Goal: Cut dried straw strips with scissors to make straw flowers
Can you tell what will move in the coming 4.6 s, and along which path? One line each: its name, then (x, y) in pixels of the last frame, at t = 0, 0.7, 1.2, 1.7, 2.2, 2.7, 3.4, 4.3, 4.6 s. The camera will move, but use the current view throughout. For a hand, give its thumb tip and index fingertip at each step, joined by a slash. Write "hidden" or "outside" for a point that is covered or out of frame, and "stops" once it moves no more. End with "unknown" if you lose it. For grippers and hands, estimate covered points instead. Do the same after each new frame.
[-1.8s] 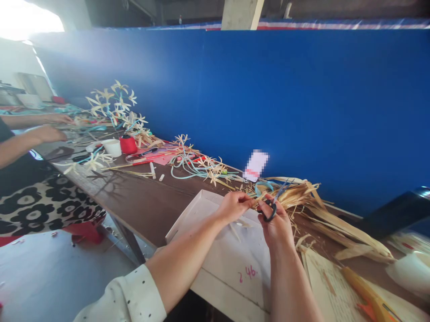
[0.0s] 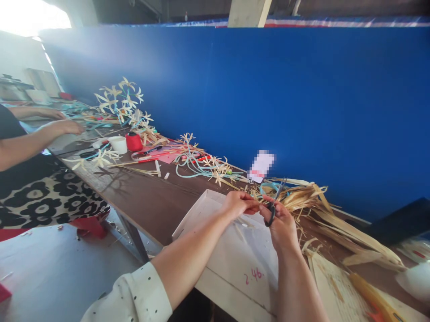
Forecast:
black-handled scissors: (273, 210) (251, 212) stops
small dried straw piece: (260, 204) (243, 182) (243, 184) (244, 184) (242, 182) (242, 181) (242, 181) (244, 183) (244, 184)
left hand: (262, 201)/(258, 203) (240, 179)/(237, 182) (244, 181)/(241, 184) (242, 181)/(242, 183) (241, 180)/(242, 183) (240, 181)/(242, 182) (244, 182)/(244, 184) stops
right hand: (261, 206)/(266, 195) (245, 210)/(240, 205) stops

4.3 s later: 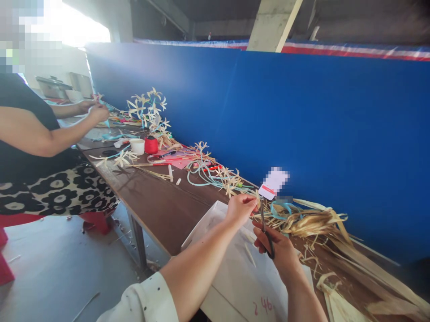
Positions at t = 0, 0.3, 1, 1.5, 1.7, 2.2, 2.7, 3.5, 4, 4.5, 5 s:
black-handled scissors: (265, 233) (265, 232) (289, 234) (294, 233) (293, 234) (292, 234) (289, 233) (267, 236) stops
small dried straw piece: (258, 199) (258, 201) (267, 213) (276, 226) (275, 222) (273, 221) (272, 221) (258, 202) stops
left hand: (258, 200)/(259, 202) (257, 201)/(259, 202) (268, 219)/(266, 218) (275, 228)/(272, 230) (274, 220)/(271, 223) (273, 215)/(269, 218) (270, 212)/(267, 217) (259, 198)/(257, 203) stops
right hand: (257, 229)/(253, 224) (257, 229)/(253, 224) (281, 225)/(285, 215) (283, 225)/(288, 216) (284, 226)/(288, 215) (283, 225)/(286, 215) (280, 225)/(282, 216) (260, 231)/(254, 223) stops

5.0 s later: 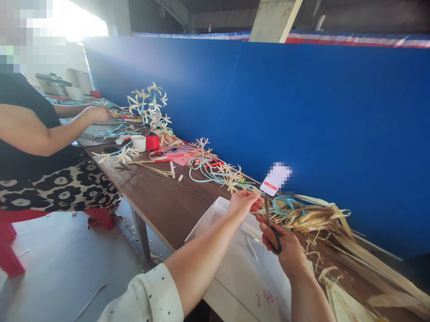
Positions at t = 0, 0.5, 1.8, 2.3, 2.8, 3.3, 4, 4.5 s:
black-handled scissors: (271, 230) (270, 229) (272, 228) (272, 228) (274, 227) (277, 226) (292, 230) (293, 230)
small dried straw piece: (261, 199) (261, 197) (265, 205) (265, 203) (266, 202) (267, 200) (277, 220) (279, 221)
left hand: (261, 193)/(260, 198) (260, 195)/(260, 197) (265, 205)/(265, 206) (265, 201)/(263, 205) (266, 202)/(265, 203) (267, 200)/(266, 200) (279, 219)/(274, 218) (284, 225)/(277, 224)
right hand: (262, 226)/(257, 219) (262, 225)/(257, 219) (265, 223)/(259, 218) (265, 224)/(260, 219) (266, 222)/(261, 218) (271, 222)/(264, 226) (283, 221)/(288, 209) (286, 221)/(289, 210)

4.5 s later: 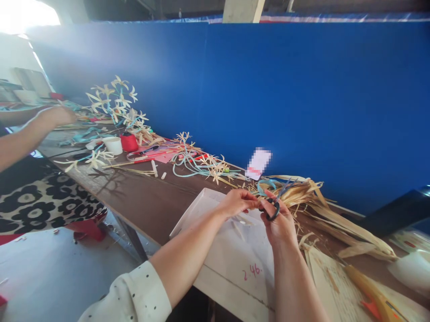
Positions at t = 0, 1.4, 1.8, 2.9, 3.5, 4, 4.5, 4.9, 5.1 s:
black-handled scissors: (271, 207) (250, 210) stops
small dried straw piece: (259, 201) (242, 182) (241, 182) (241, 182) (241, 183) (241, 183) (242, 185) stops
left hand: (262, 204)/(258, 204) (241, 180)/(242, 182) (241, 181)/(241, 182) (240, 181)/(241, 183) (241, 183)/(242, 186) (242, 182)/(242, 186) (243, 185)/(243, 189) stops
right hand: (264, 200)/(267, 190) (242, 207)/(239, 202) stops

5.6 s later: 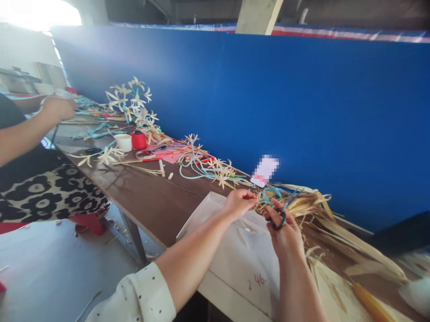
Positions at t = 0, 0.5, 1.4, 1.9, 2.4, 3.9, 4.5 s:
black-handled scissors: (277, 217) (280, 217) (285, 218) (281, 217) (282, 217) (257, 217) (258, 219)
small dried straw piece: (258, 198) (268, 210) (268, 207) (267, 206) (265, 205) (250, 189) (251, 189)
left hand: (259, 200)/(257, 200) (269, 212)/(265, 213) (265, 204)/(262, 204) (264, 202)/(262, 203) (264, 202)/(261, 204) (250, 187)/(250, 190) (252, 188)/(251, 191)
right hand: (269, 209)/(272, 200) (273, 210)/(275, 200) (279, 209)/(281, 200) (275, 209)/(277, 201) (274, 209)/(277, 200) (251, 214)/(246, 206) (249, 215)/(245, 209)

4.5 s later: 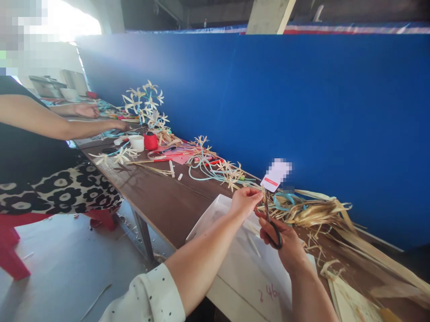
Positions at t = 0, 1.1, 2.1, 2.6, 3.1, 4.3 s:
black-handled scissors: (271, 225) (294, 226) (296, 226) (288, 223) (275, 224) (278, 221)
small dried straw piece: (263, 194) (272, 206) (282, 218) (272, 210) (270, 199) (269, 200)
left hand: (264, 193)/(263, 195) (274, 205)/(272, 206) (285, 222)/(278, 220) (274, 209)/(272, 209) (270, 201)/(268, 203) (272, 202)/(268, 206)
right hand: (262, 221)/(257, 214) (284, 215)/(288, 206) (288, 217)/(291, 205) (280, 215)/(276, 209) (268, 219)/(262, 213) (270, 217)/(265, 213)

